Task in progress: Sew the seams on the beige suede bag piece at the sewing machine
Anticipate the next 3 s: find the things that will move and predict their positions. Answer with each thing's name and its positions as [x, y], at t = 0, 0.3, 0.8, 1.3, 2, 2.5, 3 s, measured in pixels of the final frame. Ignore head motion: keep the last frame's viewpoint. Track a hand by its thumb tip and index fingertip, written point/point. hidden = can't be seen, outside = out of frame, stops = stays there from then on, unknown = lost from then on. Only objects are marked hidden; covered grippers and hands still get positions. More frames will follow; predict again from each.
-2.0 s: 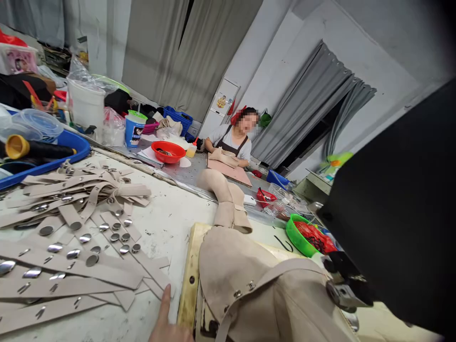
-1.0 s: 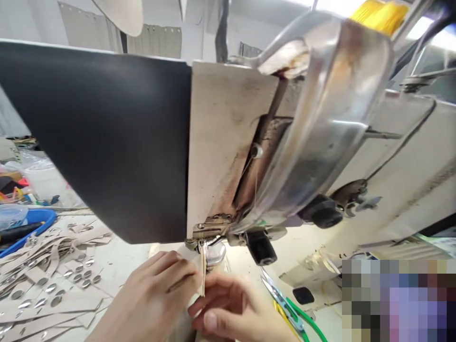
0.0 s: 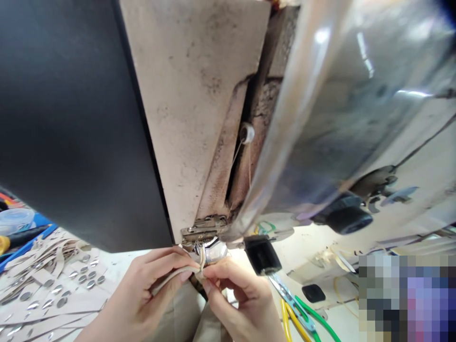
beige suede bag piece: [196, 314] [197, 316] [197, 322] [200, 318] [201, 316] [207, 303] [205, 298]
left hand: [188, 272]/[203, 270] [190, 270]/[200, 276] [191, 270]/[200, 273] [187, 269]/[199, 268] [183, 296]/[196, 275] unknown
right hand: [207, 282]/[201, 283] [204, 280]/[199, 281] [201, 271]/[200, 283] [201, 267]/[199, 272] [207, 273]/[194, 267] [196, 296]/[195, 273] [218, 269]/[207, 266]

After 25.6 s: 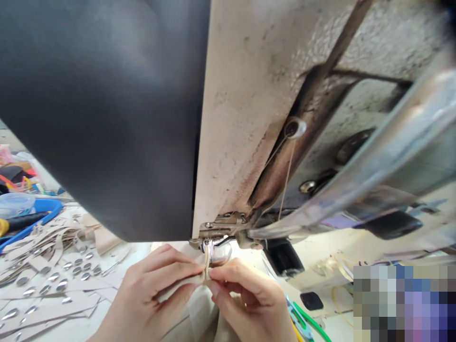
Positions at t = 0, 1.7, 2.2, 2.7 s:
beige suede bag piece: [199, 318] [206, 309] [214, 298] [208, 294]
left hand: [192, 274]/[206, 273] [184, 294]/[199, 281] unknown
right hand: [211, 283]/[208, 279] [213, 279]/[204, 274] [226, 278]/[209, 275] [227, 267]/[210, 256]

